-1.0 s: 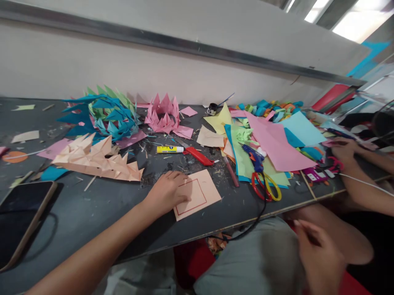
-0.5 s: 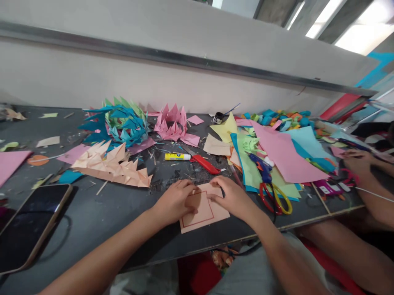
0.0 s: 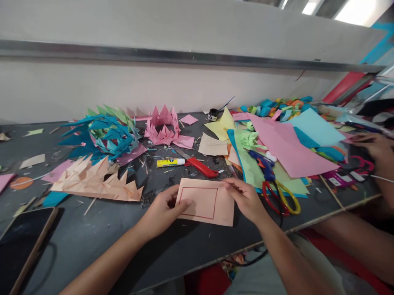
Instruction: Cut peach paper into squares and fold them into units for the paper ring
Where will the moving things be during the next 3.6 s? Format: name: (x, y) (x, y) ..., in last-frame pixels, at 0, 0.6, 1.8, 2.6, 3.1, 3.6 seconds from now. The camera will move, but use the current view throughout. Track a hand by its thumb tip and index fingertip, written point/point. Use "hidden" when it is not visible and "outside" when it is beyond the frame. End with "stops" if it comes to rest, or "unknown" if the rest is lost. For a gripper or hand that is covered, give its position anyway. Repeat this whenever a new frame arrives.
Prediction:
peach paper with red rectangle outline: (205, 202) (208, 194) (163, 164) (177, 174) (177, 174) (153, 158)
scissors with red and yellow handles: (275, 188) (275, 188) (275, 188) (285, 197) hidden hidden
left hand: (191, 200)/(191, 196) (182, 194)/(181, 185) (163, 181)/(164, 170) (172, 189)/(176, 179) (172, 191)/(172, 176) (150, 180)/(147, 168)
right hand: (224, 183)/(218, 186) (227, 176)/(221, 179) (242, 174)/(243, 179) (294, 207)/(289, 195) unknown

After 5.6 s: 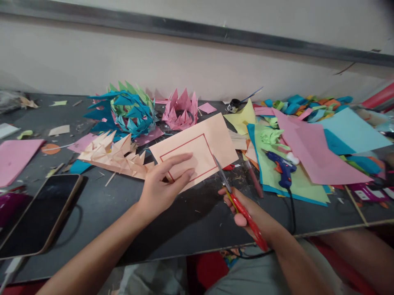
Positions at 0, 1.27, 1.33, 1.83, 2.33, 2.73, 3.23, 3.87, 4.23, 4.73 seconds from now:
peach paper with red rectangle outline: (195, 152) (196, 154) (197, 156) (198, 155) (201, 157) (203, 162) (204, 166) (200, 175) (202, 209) (208, 192)
scissors with red and yellow handles: (237, 202) (234, 202) (234, 204) (232, 199) (232, 199) (233, 203) (233, 200) (234, 192) (250, 189) (251, 185)
left hand: (190, 172)/(189, 158) (190, 171)/(188, 158) (191, 172)/(189, 159) (195, 173)/(193, 159) (196, 177)/(196, 162) (199, 181)/(198, 166) (202, 185)/(203, 171) (202, 188)/(204, 176) (194, 227)/(210, 219) (193, 180)/(197, 183)
right hand: (227, 200)/(221, 194) (226, 194)/(222, 204) (227, 192)/(222, 203) (224, 200)/(222, 204) (225, 194)/(221, 202) (226, 189)/(220, 201) (222, 197)/(219, 202) (226, 193)/(225, 200) (226, 195)/(233, 190) (224, 192)/(237, 188)

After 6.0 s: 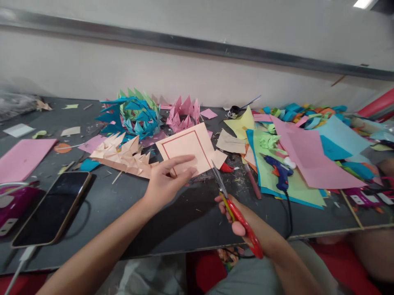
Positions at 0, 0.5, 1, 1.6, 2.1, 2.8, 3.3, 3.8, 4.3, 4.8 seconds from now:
peach paper with red rectangle outline: (187, 151) (194, 157) (194, 157) (196, 161) (202, 169) (203, 172) (204, 175) (205, 175) (215, 208) (215, 190)
scissors with red and yellow handles: (231, 207) (231, 207) (229, 205) (229, 204) (229, 202) (229, 200) (230, 200) (231, 199) (255, 186) (258, 186)
left hand: (194, 170)/(193, 159) (200, 176)/(200, 166) (200, 177)/(200, 165) (203, 179)/(203, 167) (208, 189)/(210, 177) (209, 192)/(211, 179) (211, 195)/(214, 183) (211, 195)/(214, 183) (213, 227)/(221, 219) (202, 189)/(211, 191)
right hand: (225, 204)/(218, 202) (224, 201)/(217, 202) (223, 195)/(217, 204) (222, 196)/(218, 206) unknown

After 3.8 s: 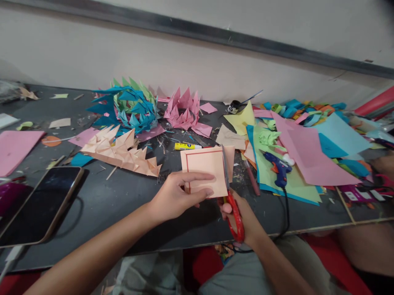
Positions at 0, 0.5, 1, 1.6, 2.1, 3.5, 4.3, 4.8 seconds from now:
peach paper with red rectangle outline: (204, 172) (214, 205) (215, 187) (198, 160) (192, 159) (197, 164) (202, 171) (203, 172)
scissors with red and yellow handles: (230, 196) (256, 183) (259, 183) (244, 193) (232, 201) (228, 196) stops
left hand: (211, 193)/(214, 180) (212, 225)/(220, 216) (201, 186)/(211, 188) (204, 176)/(204, 171) (202, 172)/(201, 167) (204, 178)/(205, 171) (208, 186)/(211, 180) (209, 186)/(212, 182)
right hand: (216, 205)/(215, 199) (231, 191)/(238, 189) (233, 189)/(244, 185) (237, 192)/(225, 189) (224, 192)/(218, 197) (224, 190)/(218, 199) (225, 185)/(218, 194) (224, 184)/(218, 194)

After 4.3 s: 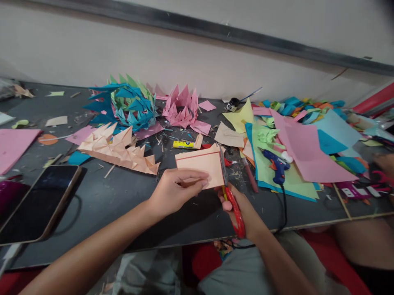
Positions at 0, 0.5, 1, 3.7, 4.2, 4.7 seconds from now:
peach paper with red rectangle outline: (200, 168) (201, 169) (200, 168) (186, 154) (187, 155) (190, 156)
left hand: (206, 183)/(209, 178) (207, 184)/(210, 179) (207, 183)/(210, 178) (196, 171)/(197, 164) (198, 171)/(199, 165) (200, 174)/(201, 168)
right hand: (223, 182)/(216, 191) (223, 181)/(216, 191) (221, 190)/(220, 195) (219, 192)/(214, 201) unknown

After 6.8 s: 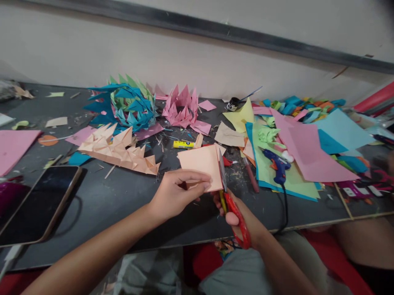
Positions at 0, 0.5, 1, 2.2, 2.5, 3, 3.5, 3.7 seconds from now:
peach paper with red rectangle outline: (200, 169) (198, 166) (200, 169) (212, 184) (217, 204) (201, 173) (199, 170) (199, 170)
scissors with red and yellow handles: (228, 197) (226, 194) (226, 195) (245, 191) (250, 188) (235, 195) (230, 196) (230, 196)
left hand: (209, 186)/(211, 181) (207, 183)/(210, 178) (209, 186)/(212, 181) (205, 181)/(208, 179) (211, 210)/(221, 210) (204, 179)/(206, 176) (200, 177)/(204, 174) (200, 176)/(204, 174)
right hand: (219, 197)/(215, 200) (220, 186)/(216, 200) (220, 186)/(216, 199) (225, 195)/(227, 202) (231, 193)/(233, 197) (234, 201)/(220, 197) (224, 186)/(219, 199) (226, 186)/(220, 199)

